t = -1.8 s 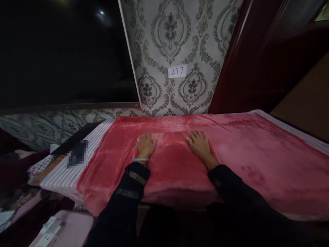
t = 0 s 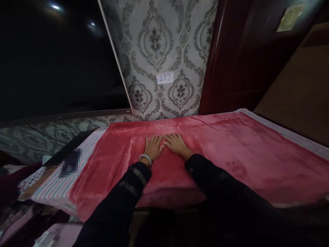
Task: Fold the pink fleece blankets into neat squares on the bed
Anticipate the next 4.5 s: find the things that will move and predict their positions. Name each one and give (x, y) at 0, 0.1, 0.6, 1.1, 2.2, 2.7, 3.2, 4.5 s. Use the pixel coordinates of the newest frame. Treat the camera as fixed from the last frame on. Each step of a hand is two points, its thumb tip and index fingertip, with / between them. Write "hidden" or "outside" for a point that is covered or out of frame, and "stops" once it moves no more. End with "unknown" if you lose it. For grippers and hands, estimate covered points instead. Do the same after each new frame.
left hand: (162, 145)/(161, 137) (159, 147)/(157, 138) (169, 161)/(168, 150) (185, 191)/(189, 175) (140, 196)/(148, 177) (161, 195)/(171, 177) (157, 194)/(169, 179) (123, 184)/(127, 169)
right hand: (166, 142)/(164, 136) (173, 141)/(173, 135) (182, 143)/(179, 135) (170, 153)/(166, 144) (210, 191)/(199, 174) (195, 192)/(181, 176) (198, 191)/(183, 177) (214, 172)/(206, 159)

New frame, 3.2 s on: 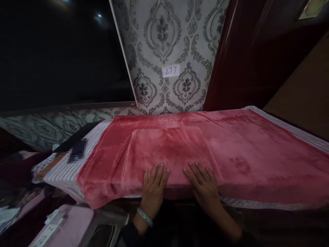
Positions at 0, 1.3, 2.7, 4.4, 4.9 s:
folded pink fleece blanket: (170, 154) (167, 151) (174, 146) (178, 148) (178, 148)
left hand: (157, 183)/(169, 170) (125, 171)/(129, 158) (160, 119)/(158, 117) (151, 125)/(150, 130) (173, 123)/(175, 124)
right hand: (198, 183)/(183, 169) (215, 165)/(207, 152) (187, 116)/(185, 116) (194, 126)/(193, 129) (177, 133)/(173, 126)

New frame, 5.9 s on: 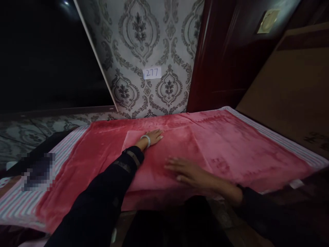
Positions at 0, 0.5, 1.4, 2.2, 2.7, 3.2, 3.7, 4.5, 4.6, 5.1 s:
left hand: (164, 136)/(165, 131) (186, 136)/(189, 134) (175, 136)/(179, 134) (150, 140)/(155, 137) (149, 138)/(153, 133) (141, 144)/(146, 139) (140, 142)/(144, 138) (165, 140)/(170, 135) (165, 140)/(170, 135) (185, 137)/(189, 131)
right hand: (176, 179)/(164, 166) (177, 155)/(170, 146) (188, 190)/(177, 173) (139, 176)/(131, 164) (145, 210)/(129, 192) (128, 196)/(117, 181) (133, 213)/(118, 199) (166, 195)/(154, 179) (169, 207)/(156, 188) (180, 165)/(172, 153)

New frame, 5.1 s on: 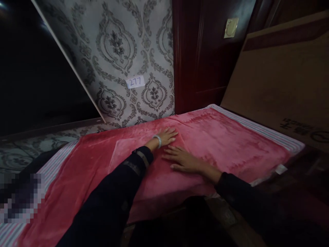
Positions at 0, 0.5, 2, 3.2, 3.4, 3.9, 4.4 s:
folded pink fleece blanket: (156, 163) (156, 163) (150, 145) (155, 159) stops
left hand: (174, 140)/(177, 134) (177, 142)/(179, 135) (110, 129)/(108, 125) (138, 168)/(134, 152) (141, 174)/(136, 159) (140, 173)/(135, 159) (140, 176)/(134, 162)
right hand: (169, 170)/(161, 158) (180, 209)/(171, 183) unknown

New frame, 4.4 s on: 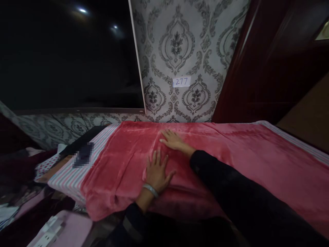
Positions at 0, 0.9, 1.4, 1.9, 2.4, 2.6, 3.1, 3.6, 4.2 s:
left hand: (172, 170)/(168, 155) (172, 173)/(167, 158) (173, 172)/(167, 157) (191, 151)/(194, 143) (192, 148)/(193, 138) (192, 148)/(193, 138) (211, 147)/(214, 138) (218, 152)/(220, 142) (218, 150)/(220, 139)
right hand: (160, 142)/(161, 132) (160, 146)/(159, 137) (188, 186)/(182, 169) (179, 181)/(172, 163) (180, 182)/(172, 165) (180, 180)/(172, 165) (204, 171)/(198, 158) (204, 177)/(198, 161) (208, 189)/(201, 171)

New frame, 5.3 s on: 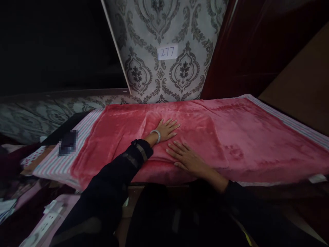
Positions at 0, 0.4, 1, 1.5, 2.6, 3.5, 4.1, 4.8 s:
folded pink fleece blanket: (181, 137) (181, 137) (181, 137) (181, 137) (176, 136) (179, 138) (174, 129) (172, 137)
left hand: (175, 134)/(179, 125) (157, 131)/(160, 123) (152, 134)/(155, 127) (155, 120)/(153, 111) (150, 125)/(143, 118) (147, 137)/(145, 133) (138, 126)/(132, 113) (138, 125)/(133, 117)
right hand: (174, 164)/(166, 151) (155, 157)/(149, 148) (152, 171)/(146, 156) (193, 124)/(194, 115) unknown

